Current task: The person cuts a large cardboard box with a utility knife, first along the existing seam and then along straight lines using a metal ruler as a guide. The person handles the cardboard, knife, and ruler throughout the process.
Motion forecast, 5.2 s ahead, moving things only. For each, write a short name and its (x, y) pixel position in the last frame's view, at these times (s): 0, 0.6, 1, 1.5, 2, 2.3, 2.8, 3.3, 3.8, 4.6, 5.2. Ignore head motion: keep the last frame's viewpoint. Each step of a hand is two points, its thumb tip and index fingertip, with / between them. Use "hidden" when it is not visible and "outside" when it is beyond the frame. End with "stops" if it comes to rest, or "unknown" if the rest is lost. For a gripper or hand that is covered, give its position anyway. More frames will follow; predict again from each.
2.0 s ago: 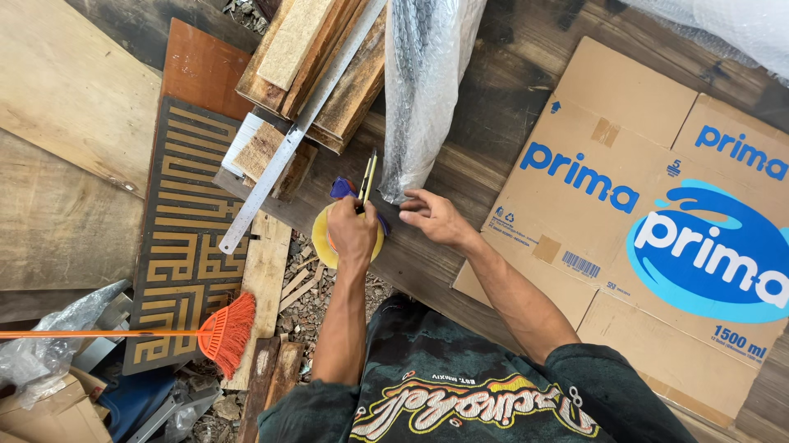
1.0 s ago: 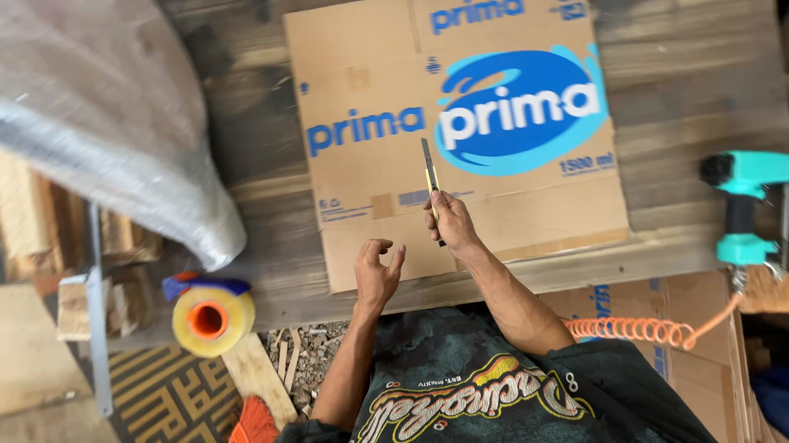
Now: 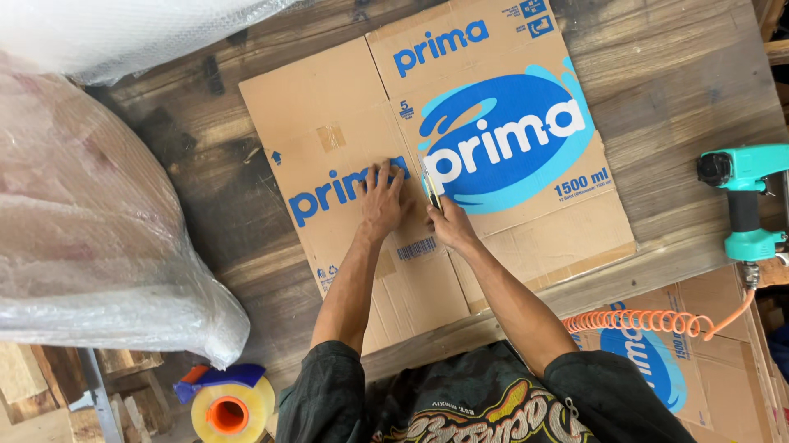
yellow utility knife: (432, 190) (440, 169) (446, 170) (411, 115) (416, 106) (417, 105) (422, 99) (410, 153) (397, 144) stops
flattened Prima cardboard box: (438, 172) (438, 172) (438, 172) (434, 155) (441, 164) (436, 160) (441, 166) (434, 178) (433, 175) (432, 178) (437, 173)
left hand: (412, 201)/(402, 172) (398, 154)/(392, 102) (385, 123)/(370, 79) (386, 119)/(361, 46) (396, 90)/(365, 73) (370, 68)/(355, 64) (393, 121)/(394, 106) (381, 124)/(380, 115) (387, 143)/(380, 115) (380, 130)/(382, 118) (397, 176)/(376, 139)
right hand: (426, 206)/(427, 214) (436, 186)/(433, 190) (441, 188)/(440, 195) (406, 130)/(410, 140) (408, 125)/(406, 130) (413, 129)/(410, 126) (422, 115)/(416, 118) (417, 172)/(412, 157) (415, 179)/(407, 149) (398, 167)/(413, 174) (400, 163)/(409, 171)

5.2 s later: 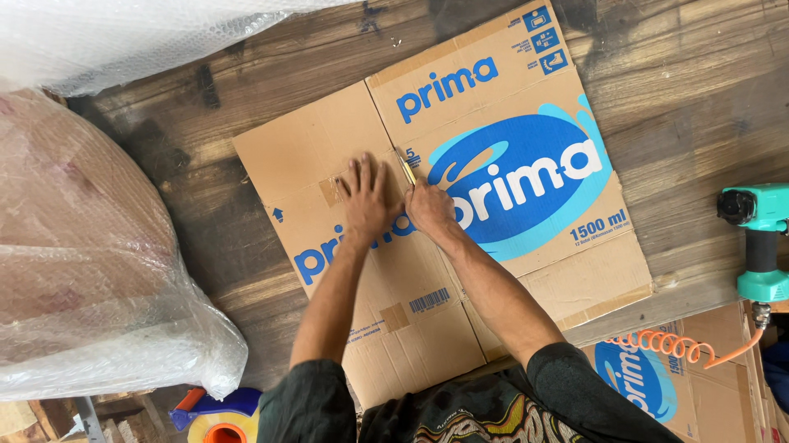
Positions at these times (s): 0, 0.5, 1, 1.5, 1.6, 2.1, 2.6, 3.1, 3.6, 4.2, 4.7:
yellow utility knife: (408, 171) (407, 173) (410, 177) (416, 191) (417, 195) (426, 215) (436, 238) (439, 237) (447, 256) (456, 271) (443, 248)
left hand: (405, 203)/(384, 163) (431, 245)/(398, 190) (427, 255)/(398, 191) (425, 253)/(397, 189) (425, 253)/(397, 190) (421, 251)/(396, 189) (414, 245)/(396, 188) (443, 291)/(423, 236) (443, 292)/(424, 238) (442, 291)/(427, 249) (438, 288)/(427, 248)
right hand: (408, 188)/(417, 195) (408, 190)/(416, 193) (412, 193)/(423, 197) (420, 209)/(431, 210) (420, 212)/(432, 214) (429, 233)/(438, 236) (440, 255)/(447, 260) (443, 256)/(449, 255) (454, 277)/(459, 273) (455, 289)/(463, 286) (443, 267)/(451, 269)

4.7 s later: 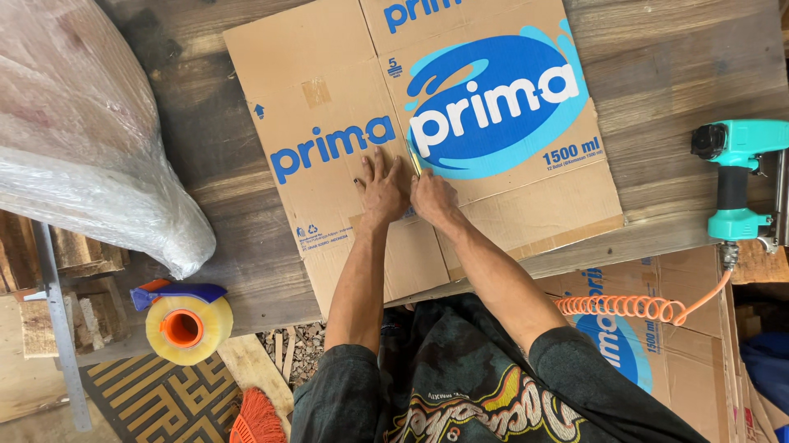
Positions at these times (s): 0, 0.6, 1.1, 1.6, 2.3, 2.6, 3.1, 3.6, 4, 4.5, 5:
yellow utility knife: (415, 161) (414, 160) (414, 161) (414, 159) (417, 169) (420, 178) (425, 195) (427, 207) (435, 225) (438, 236) (442, 223)
right hand: (413, 178)/(423, 185) (413, 174)/(420, 183) (410, 175)/(420, 183) (415, 181)/(429, 172) (420, 190)/(430, 192) (427, 200)/(433, 198) (436, 215)/(438, 215) (437, 229)/(440, 226) (444, 250)/(444, 248) (447, 265)/(448, 263) (441, 249)/(452, 247)

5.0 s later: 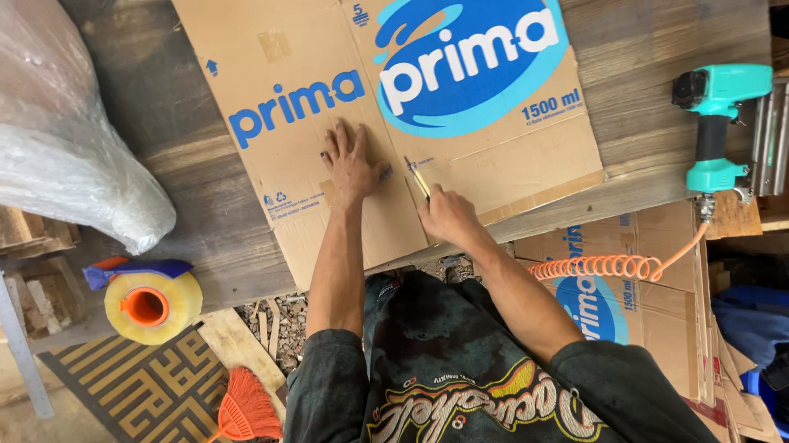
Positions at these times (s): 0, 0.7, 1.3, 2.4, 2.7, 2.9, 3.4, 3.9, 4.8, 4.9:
yellow utility knife: (420, 182) (391, 132) (391, 127) (400, 153) (402, 161) (405, 172) (413, 190) (418, 200) (417, 154) (409, 131)
left hand: (386, 165)/(361, 128) (386, 166)/(364, 125) (386, 166)/(363, 125) (387, 165)/(363, 125) (387, 164)/(362, 124) (387, 166)/(362, 125) (387, 166)/(362, 126) (389, 165)/(363, 124) (387, 153)/(361, 118) (380, 136)/(358, 100)
right hand: (420, 210)/(433, 208) (392, 152)/(400, 149) (397, 153)/(404, 148) (410, 184)/(415, 177) (414, 189)/(417, 183) (418, 202)/(422, 197) (421, 223)/(425, 220) (429, 228)/(434, 225) (412, 180)/(421, 176) (403, 159)/(410, 156)

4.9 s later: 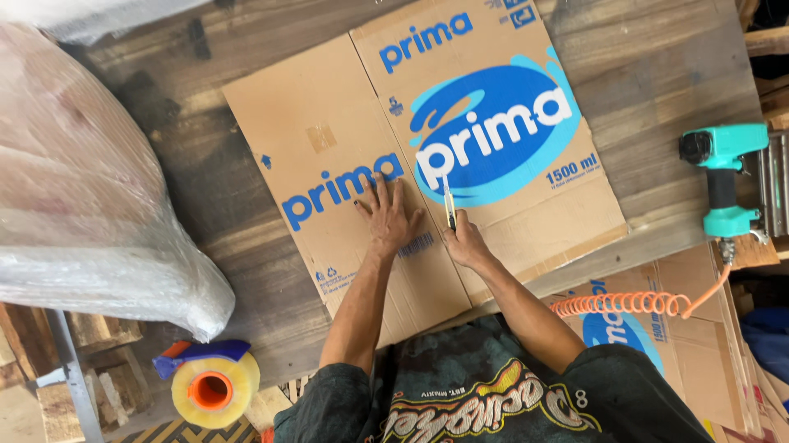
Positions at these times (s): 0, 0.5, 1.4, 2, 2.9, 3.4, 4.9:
yellow utility knife: (449, 204) (447, 168) (407, 111) (409, 116) (399, 116) (393, 106) (403, 133)
flattened Prima cardboard box: (427, 158) (431, 158) (426, 148) (425, 152) (416, 142) (415, 145) (409, 145)
left hand: (422, 211)/(399, 180) (385, 139)/(373, 94) (369, 76)/(372, 65) (385, 116)/(365, 79) (371, 103)/(387, 64) (373, 88)/(372, 78) (376, 125)/(373, 78)
right hand: (445, 231)/(451, 226) (445, 191)/(446, 179) (404, 131)/(406, 121) (406, 133)/(409, 127) (413, 149)/(409, 118) (413, 154)/(402, 113) (418, 178)/(411, 140)

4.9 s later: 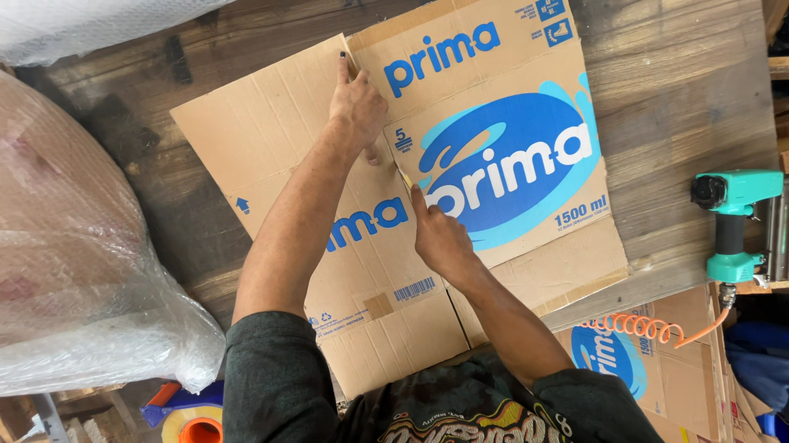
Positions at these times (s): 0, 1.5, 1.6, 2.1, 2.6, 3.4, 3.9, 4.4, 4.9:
yellow utility knife: (407, 180) (419, 196) (419, 194) (428, 209) (430, 214) (432, 224) (426, 213) (433, 227) (447, 230)
flattened Prima cardboard box: (413, 187) (419, 188) (421, 188) (425, 191) (426, 194) stops
left hand: (377, 166)/(375, 112) (393, 160)/(392, 152) (395, 161)/(395, 153) (397, 161)/(398, 153) (400, 169)/(402, 160) (397, 173)/(400, 163) (391, 164)/(391, 155) (401, 184)/(396, 175) (401, 188)/(400, 177)
right hand: (422, 229)/(416, 187) (420, 220)/(429, 211) (424, 218)/(430, 210) (435, 235)/(440, 231) (439, 241)/(441, 236) (442, 252)/(445, 244) (434, 243)/(437, 237) (440, 259)/(445, 249) (447, 253)/(452, 251)

